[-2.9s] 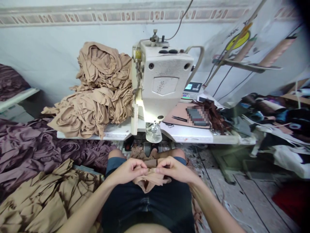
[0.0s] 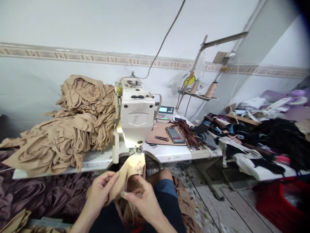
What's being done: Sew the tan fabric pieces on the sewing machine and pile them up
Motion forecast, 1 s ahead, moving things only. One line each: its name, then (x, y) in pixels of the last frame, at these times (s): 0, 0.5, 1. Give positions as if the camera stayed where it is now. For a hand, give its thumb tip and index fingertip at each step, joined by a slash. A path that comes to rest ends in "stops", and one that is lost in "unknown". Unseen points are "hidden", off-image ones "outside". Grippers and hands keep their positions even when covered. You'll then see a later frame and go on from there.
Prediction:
tan fabric piece: (127, 178) (142, 225) (137, 214)
left hand: (119, 175)/(119, 181) (136, 196)/(134, 201) (130, 201)/(128, 204)
right hand: (123, 193)/(126, 179) outside/(157, 226) (144, 196)/(150, 209)

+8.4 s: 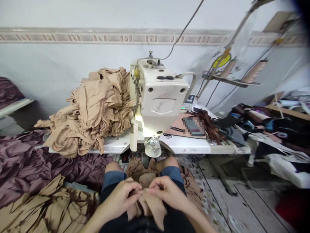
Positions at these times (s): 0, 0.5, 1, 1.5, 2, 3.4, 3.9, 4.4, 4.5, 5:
tan fabric piece: (149, 204) (161, 188) (146, 211) (148, 210) (139, 209) (135, 218) (144, 223) (153, 210) (152, 208) (151, 186)
left hand: (142, 195)/(145, 197) (142, 184)/(148, 176) (132, 210)/(139, 199) (132, 206)/(142, 202) (124, 195)/(123, 190) (129, 202)/(124, 209) (137, 214)/(129, 219) (145, 195)/(141, 199) (144, 191)/(140, 198) (140, 176)/(146, 175)
right hand: (145, 193)/(150, 198) (167, 184)/(171, 194) (158, 194)/(164, 205) (148, 197)/(154, 208) (146, 203)/(154, 211) outside/(140, 226) (150, 227)/(156, 227) (158, 197)/(164, 205) (159, 189)/(164, 197) (157, 175)/(160, 182)

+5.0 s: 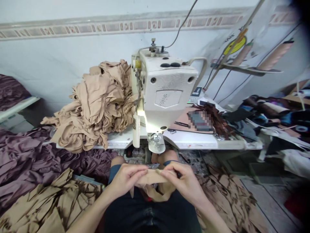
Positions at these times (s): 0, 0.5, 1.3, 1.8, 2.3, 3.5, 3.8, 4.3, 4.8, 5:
tan fabric piece: (154, 181) (156, 167) (155, 168) (158, 156) (156, 153) (158, 206) (159, 188) (158, 177) (159, 168) (160, 167)
left hand: (144, 172)/(149, 171) (147, 152)/(150, 159) (147, 152)/(149, 159) unknown
right hand: (161, 171)/(164, 177) (167, 150)/(170, 159) (168, 152)/(169, 161) (169, 140)/(172, 148) (170, 140)/(171, 146) (159, 201)/(175, 203) (163, 174)/(168, 181) (167, 164)/(166, 171) (169, 151)/(169, 158) (169, 149)/(170, 156)

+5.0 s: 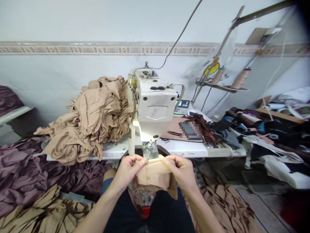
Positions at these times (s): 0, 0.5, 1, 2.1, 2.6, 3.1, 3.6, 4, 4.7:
tan fabric piece: (155, 175) (156, 168) (154, 183) (154, 164) (158, 170) (157, 179) (180, 199) hidden hidden
tan fabric piece: hidden hidden hidden hidden hidden hidden (91, 126) (136, 194) (150, 202)
left hand: (146, 159)/(144, 164) (146, 150)/(142, 153) (143, 172)/(148, 170) (147, 146)/(142, 148) (133, 151)/(134, 149) (89, 133)/(86, 131) (91, 139)/(91, 141) (134, 177)/(135, 175) (151, 197)/(146, 204)
right hand: (163, 157)/(164, 164) (163, 150)/(165, 157) (166, 171)/(168, 181) (167, 146)/(168, 154) (175, 166)/(181, 177) (175, 187)/(178, 196) (190, 182)/(189, 180) (127, 205)/(131, 202) (152, 203)/(154, 206)

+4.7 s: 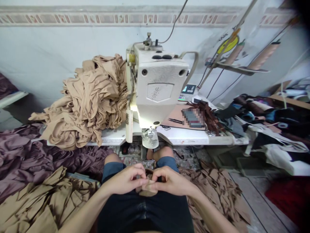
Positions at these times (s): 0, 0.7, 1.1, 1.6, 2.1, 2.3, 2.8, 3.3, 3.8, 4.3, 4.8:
tan fabric piece: (148, 186) (147, 172) (149, 160) (154, 149) (149, 151) (135, 157) (138, 163) (150, 204) (151, 177) (152, 163) (156, 154)
left hand: (149, 182)/(144, 187) (140, 165)/(145, 168) (143, 144)/(141, 152) (145, 134)/(140, 135) (138, 143)/(137, 148) (127, 146)/(125, 154) (130, 157)/(126, 165) (154, 191)/(147, 195) (143, 167)/(148, 164) (143, 148)/(144, 153) (145, 136)/(141, 139)
right hand: (150, 187)/(152, 189) (155, 165)/(155, 172) (156, 144)/(159, 151) (160, 135)/(164, 142) (165, 145)/(165, 152) (163, 153)/(160, 160) (143, 162)/(147, 170) (146, 202)/(152, 207) (157, 165)/(158, 173) (158, 146)/(157, 151) (162, 135)/(163, 142)

